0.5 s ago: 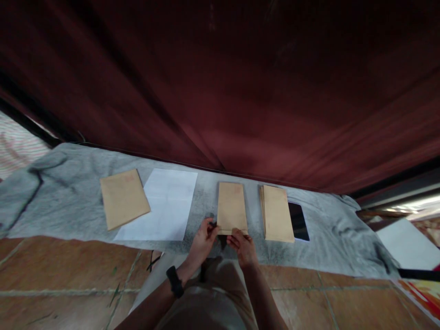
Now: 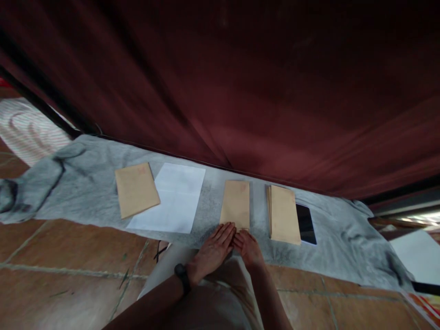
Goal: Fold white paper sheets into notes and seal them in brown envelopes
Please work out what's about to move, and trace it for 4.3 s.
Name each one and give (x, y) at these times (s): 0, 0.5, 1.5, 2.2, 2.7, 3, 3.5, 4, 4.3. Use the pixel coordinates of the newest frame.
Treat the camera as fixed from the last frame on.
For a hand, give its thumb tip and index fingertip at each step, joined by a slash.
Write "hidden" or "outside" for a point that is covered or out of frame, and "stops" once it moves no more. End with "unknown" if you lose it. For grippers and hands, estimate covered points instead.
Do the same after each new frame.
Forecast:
brown envelope: (236, 205) (235, 205) (236, 206) (237, 205) (239, 204) (243, 205) (246, 210) (243, 211) (269, 206)
left hand: (231, 246)/(237, 231) (235, 254)/(236, 232) (223, 249)/(235, 233) (224, 233)/(222, 217) (232, 228)/(230, 226) (241, 231)/(237, 226) (242, 232)/(238, 226) (239, 234)/(235, 225) (264, 229)/(259, 219)
right hand: (241, 230)/(238, 234) (238, 245)/(235, 232) (235, 247)/(241, 230) (236, 245)/(241, 229) (237, 243)/(241, 228) (243, 235)/(240, 223) (251, 231)/(246, 233) (257, 234)/(252, 240) (282, 229)/(277, 239)

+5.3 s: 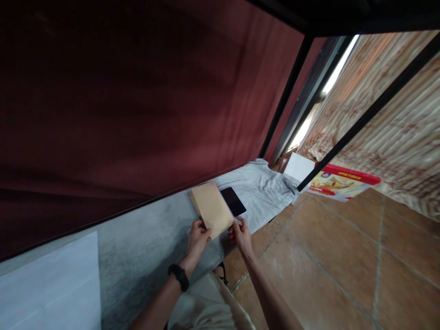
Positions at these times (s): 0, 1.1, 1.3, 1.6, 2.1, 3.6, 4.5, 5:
white paper sheet: (52, 293) (52, 293) (52, 293) (52, 293) (52, 293) outside (79, 303) (128, 268)
right hand: (233, 220)/(233, 220) (221, 199)/(219, 199) unknown

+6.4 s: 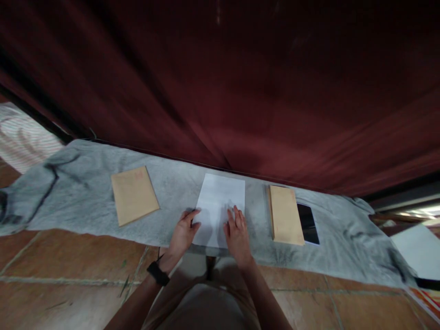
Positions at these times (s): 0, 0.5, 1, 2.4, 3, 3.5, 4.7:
left hand: (196, 223)/(200, 212) (229, 215)/(228, 203) (214, 222)/(215, 208) (202, 200)/(198, 191) (202, 196)/(197, 186) (201, 198)/(199, 187) (228, 219)/(225, 204)
right hand: (228, 225)/(228, 212) (227, 227)/(227, 213) (220, 211)/(219, 200) (237, 216)/(240, 205) (230, 215)/(233, 202) (225, 219)/(226, 206) (230, 225)/(231, 211)

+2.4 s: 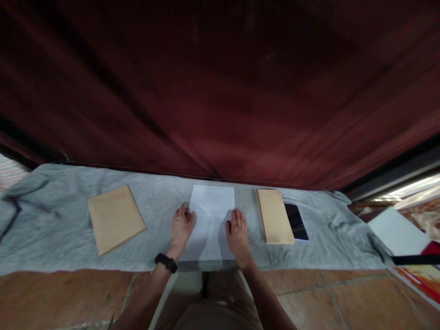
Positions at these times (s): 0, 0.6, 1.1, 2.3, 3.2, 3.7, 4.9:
left hand: (192, 214)/(187, 205) (191, 210)/(186, 200) (190, 211)/(187, 200) (220, 230)/(215, 214) (218, 206)/(217, 196) (213, 198)/(211, 188) (213, 261)/(219, 243)
right hand: (228, 225)/(230, 213) (221, 225)/(223, 211) (216, 230)/(217, 216) (223, 235)/(222, 221) (222, 235)/(223, 221) (221, 235)/(222, 221) (219, 253)/(216, 237)

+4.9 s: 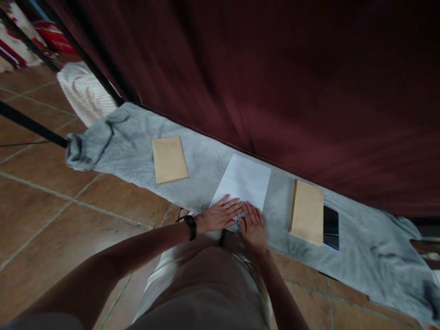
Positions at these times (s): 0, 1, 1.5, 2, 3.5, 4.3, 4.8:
left hand: (236, 223)/(244, 211) (227, 218)/(242, 214) (220, 211)/(233, 208) (214, 213)/(227, 211) (218, 201)/(215, 204) (221, 190)/(217, 193) (223, 187)/(217, 190)
right hand: (242, 219)/(244, 205) (241, 225)/(242, 213) (249, 225)/(243, 215) (251, 228)/(245, 220) (261, 216)/(257, 220) (261, 206)/(259, 210) (261, 203)/(261, 208)

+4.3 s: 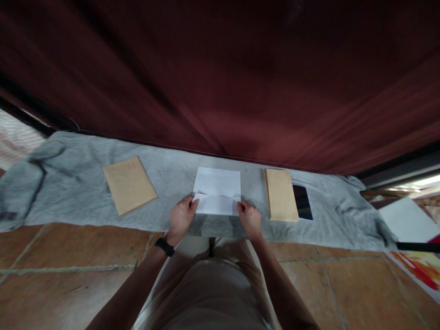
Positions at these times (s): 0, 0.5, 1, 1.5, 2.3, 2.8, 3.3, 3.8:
white paper sheet: (217, 192) (217, 191) (217, 190) (217, 187) (218, 184) stops
left hand: (197, 201)/(194, 205) (198, 198)/(193, 202) (199, 193)/(194, 198) (199, 187)/(195, 191) (201, 174)/(197, 177) (201, 173)/(198, 175) (201, 173)/(197, 170) (218, 189)/(217, 179)
right hand: (239, 204)/(240, 209) (239, 202)/(241, 205) (238, 197)/(241, 202) (237, 190)/(241, 195) (238, 177)/(241, 181) (234, 180)/(237, 175) (222, 191)/(224, 181) (225, 190)/(225, 180)

